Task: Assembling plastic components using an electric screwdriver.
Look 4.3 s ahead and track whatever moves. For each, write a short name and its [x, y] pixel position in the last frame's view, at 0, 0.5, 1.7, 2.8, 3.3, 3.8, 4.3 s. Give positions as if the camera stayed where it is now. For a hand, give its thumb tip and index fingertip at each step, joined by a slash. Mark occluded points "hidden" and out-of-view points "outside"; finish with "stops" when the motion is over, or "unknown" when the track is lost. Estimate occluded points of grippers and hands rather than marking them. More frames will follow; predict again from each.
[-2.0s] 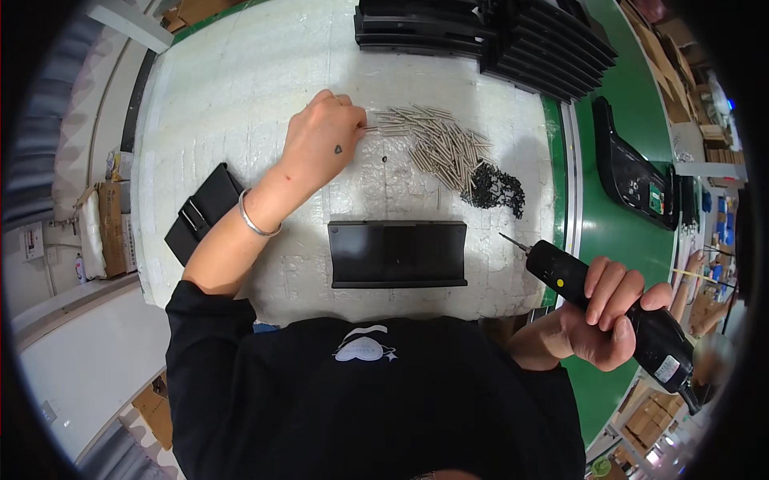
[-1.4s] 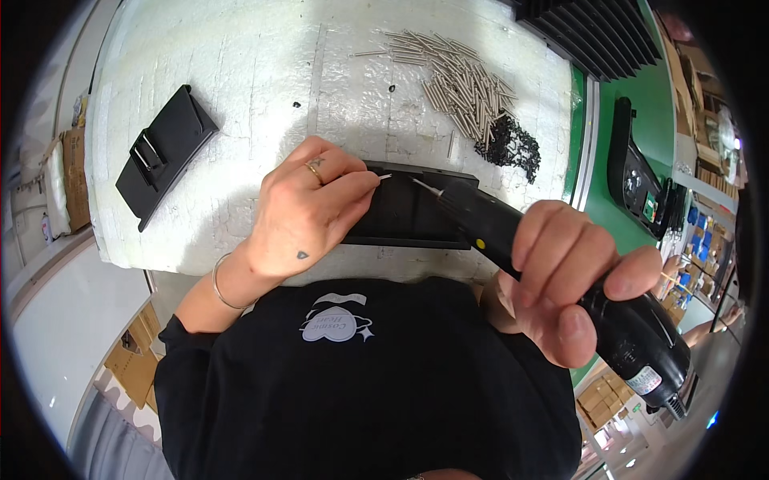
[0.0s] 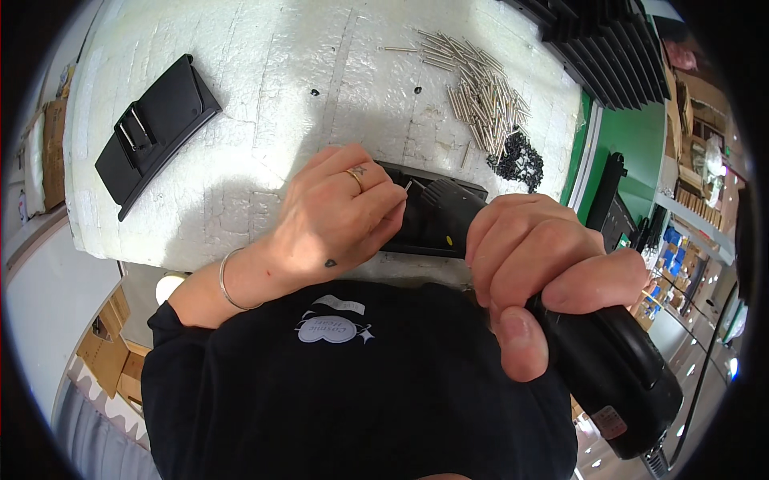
black electric screwdriver: [553, 298] [626, 283] [613, 252] [616, 308] [613, 310] [573, 337] [559, 339]
black plastic panel: [411, 216] [421, 214] [442, 257] stops
small metal spring: [407, 187] [402, 194] [419, 238] stops
left hand: [384, 204]/[395, 196] [389, 225]/[398, 200] [465, 182]/[474, 164] [492, 200]/[503, 192] [432, 149]/[438, 150] [417, 236]/[435, 230] [416, 228]/[424, 226]
right hand: [489, 319]/[567, 300] [607, 294]/[658, 262] [611, 245]/[644, 227] [620, 337]/[651, 322] [613, 333]/[646, 316] [562, 370]/[603, 357] [535, 362]/[585, 348]

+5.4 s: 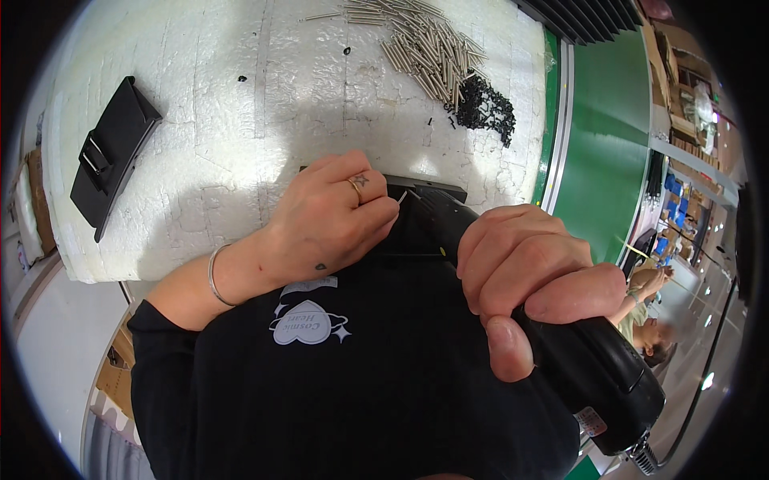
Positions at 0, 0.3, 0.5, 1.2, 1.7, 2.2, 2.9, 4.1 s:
black electric screwdriver: [541, 306] [589, 284] [584, 211] [599, 270] [603, 296] [599, 311] [626, 283] [610, 281]
black plastic panel: [399, 226] [399, 226] [399, 226] [399, 226] [399, 226] [401, 256] hidden hidden
black plastic panel: hidden hidden hidden hidden hidden hidden [390, 144] [355, 203]
left hand: [385, 215]/[390, 209] [404, 269]/[410, 258] outside [414, 167]/[437, 137] [423, 184]/[445, 166] [426, 221]/[488, 193] [360, 108]/[374, 93] [314, 100]/[322, 88]
right hand: [475, 328]/[551, 306] [577, 309]/[636, 276] [571, 193]/[625, 157] [630, 319]/[680, 286] [620, 357]/[669, 331] [605, 366]/[656, 345] [645, 321]/[679, 303] [628, 317]/[664, 290]

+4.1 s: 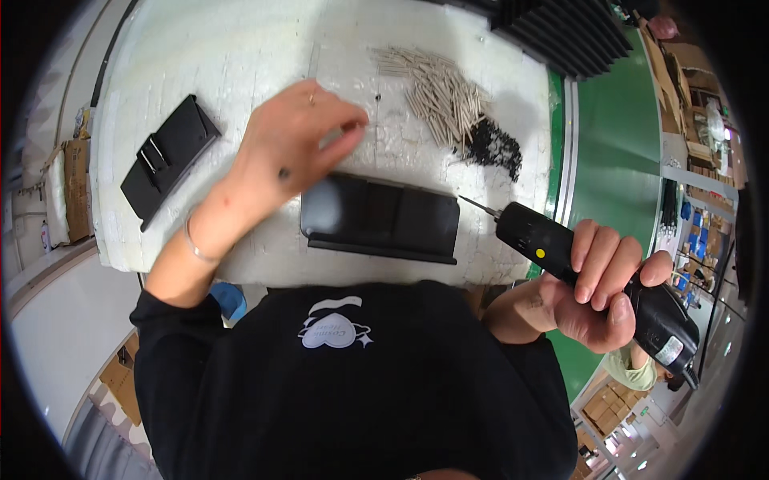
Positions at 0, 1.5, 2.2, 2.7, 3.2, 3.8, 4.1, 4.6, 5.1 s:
black electric screwdriver: [598, 276] [465, 260] [605, 227] [605, 233] [615, 277] [598, 313] [617, 295] [616, 295] [602, 293]
black plastic panel: [380, 217] [380, 217] [412, 243] stops
small metal spring: hidden [375, 195] [408, 213] [420, 218] stops
small metal spring: hidden hidden hidden hidden hidden hidden [459, 161] [446, 145] hidden
left hand: [349, 134]/[356, 124] [372, 215]/[363, 213] [376, 274]/[422, 217] [452, 181]/[468, 166] [476, 172]/[486, 173] [471, 180]/[483, 188] [450, 191]/[449, 171] [432, 161]/[435, 150] [386, 156]/[406, 142]
right hand: [619, 307]/[653, 278] [397, 277]/[441, 241] [601, 214]/[629, 184] [609, 232]/[640, 197] [636, 325]/[672, 298] [603, 377]/[640, 362] [623, 334]/[657, 313] [623, 330]/[655, 310] [603, 329]/[642, 308]

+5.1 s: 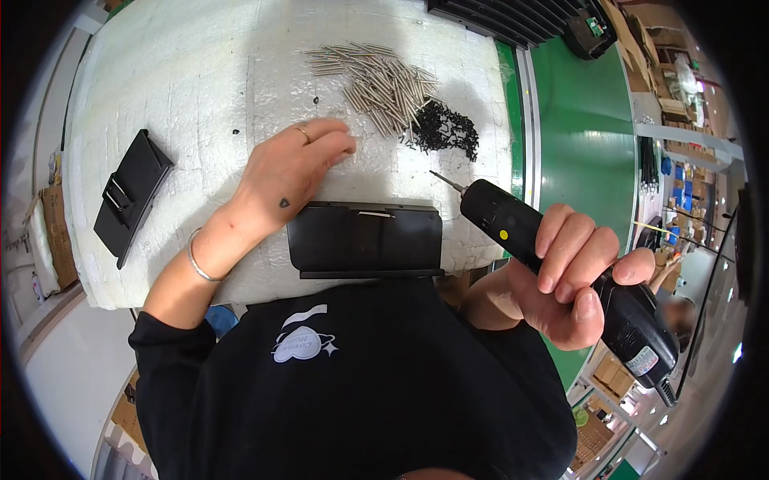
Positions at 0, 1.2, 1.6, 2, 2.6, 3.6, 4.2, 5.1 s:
black electric screwdriver: [574, 266] [537, 287] [501, 303] [489, 298] [467, 294] [437, 290] [605, 238] [587, 216]
black plastic panel: [365, 241] [365, 241] [365, 241] [365, 241] [365, 241] [365, 241] [306, 221] [128, 180]
small metal spring: hidden [366, 226] [366, 223] [367, 222] [367, 221] [369, 225] [270, 214] hidden
left hand: [336, 156]/[352, 140] [350, 238]/[359, 223] [350, 237]/[356, 229] [359, 235]/[360, 227] [361, 238]/[362, 228] [370, 245]/[355, 250] [271, 282]/[280, 173] [161, 201]/[118, 101]
right hand: [581, 306]/[623, 278] [543, 333]/[588, 304] [482, 350]/[540, 318] [467, 341]/[524, 308] [431, 334]/[490, 298] [384, 325]/[435, 293] [629, 259]/[649, 229] [591, 214]/[606, 181]

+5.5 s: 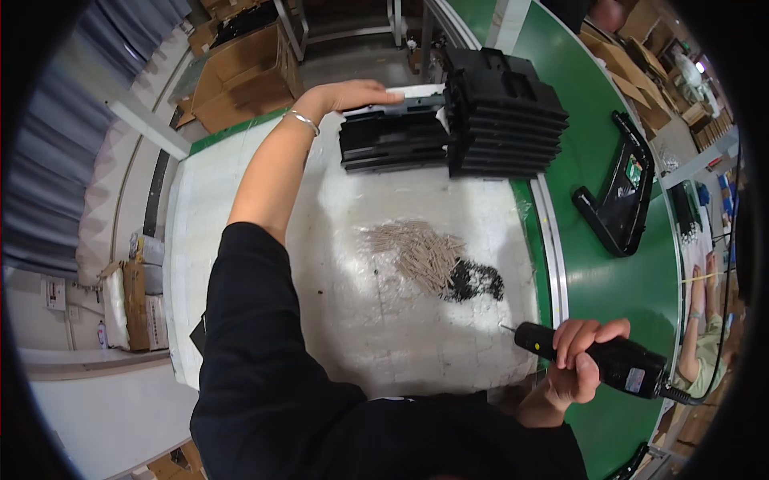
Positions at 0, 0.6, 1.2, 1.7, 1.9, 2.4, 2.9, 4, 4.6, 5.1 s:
black electric screwdriver: [589, 355] [593, 331] [568, 352] [547, 316] [552, 334] [569, 343] [563, 342] [544, 368] [542, 362] [538, 369]
black plastic panel: [394, 104] [384, 91] [402, 352] [412, 367] stops
left hand: [401, 105]/[384, 100] [390, 92]/[381, 92] [392, 371]/[407, 319] [421, 344]/[428, 318] [446, 312]/[451, 294] [465, 301]/[470, 296] [457, 302]/[463, 297] [445, 319]/[456, 316] [391, 264]/[395, 263] [388, 267]/[389, 265]
right hand: [583, 356]/[604, 330] [584, 331]/[603, 308] [571, 358]/[599, 323] [531, 303]/[555, 279] [552, 329]/[578, 299] [581, 353]/[613, 315] [573, 356]/[607, 318] [542, 390]/[588, 357] [550, 381]/[573, 349] [545, 386]/[567, 356]

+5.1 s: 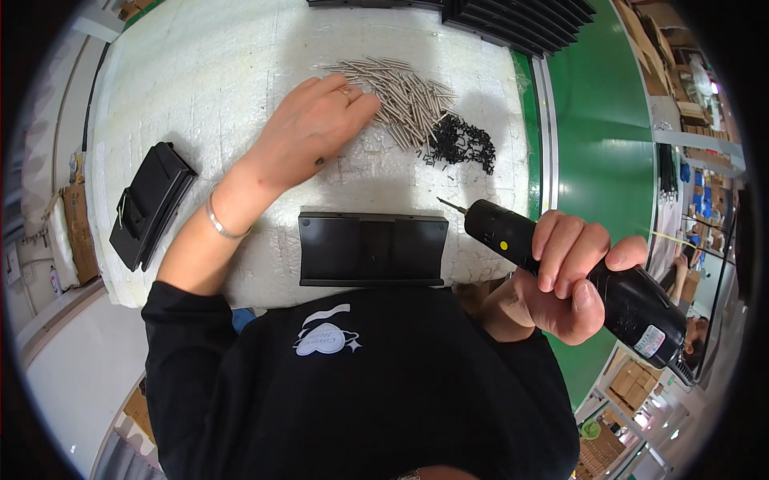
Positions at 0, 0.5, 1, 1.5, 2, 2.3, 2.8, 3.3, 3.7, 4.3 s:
black electric screwdriver: [577, 270] [490, 304] [473, 292] [433, 288] [435, 290] [567, 211] [571, 211] [589, 277] [576, 291] [575, 264]
black plastic panel: [373, 250] [373, 250] [373, 250] [373, 250] [373, 250] [371, 248] [392, 253] stops
small metal spring: hidden [367, 225] [370, 224] [376, 229] [375, 230] [367, 239] hidden hidden hidden [370, 241]
left hand: [354, 117]/[357, 114] [353, 235]/[354, 228] [356, 235]/[354, 230] [369, 244]/[361, 245] [368, 249]/[362, 252] [368, 261]/[356, 259] [392, 223]/[393, 214] [444, 200]/[450, 192] [427, 210]/[444, 199] [343, 125]/[341, 130]
right hand: [585, 295]/[617, 259] [465, 373]/[521, 330] [449, 338]/[510, 298] [391, 333]/[446, 299] [386, 321]/[437, 292] [589, 214]/[603, 172] [571, 200]/[594, 166] [606, 334]/[646, 297] [582, 348]/[632, 313] [583, 301]/[619, 265]

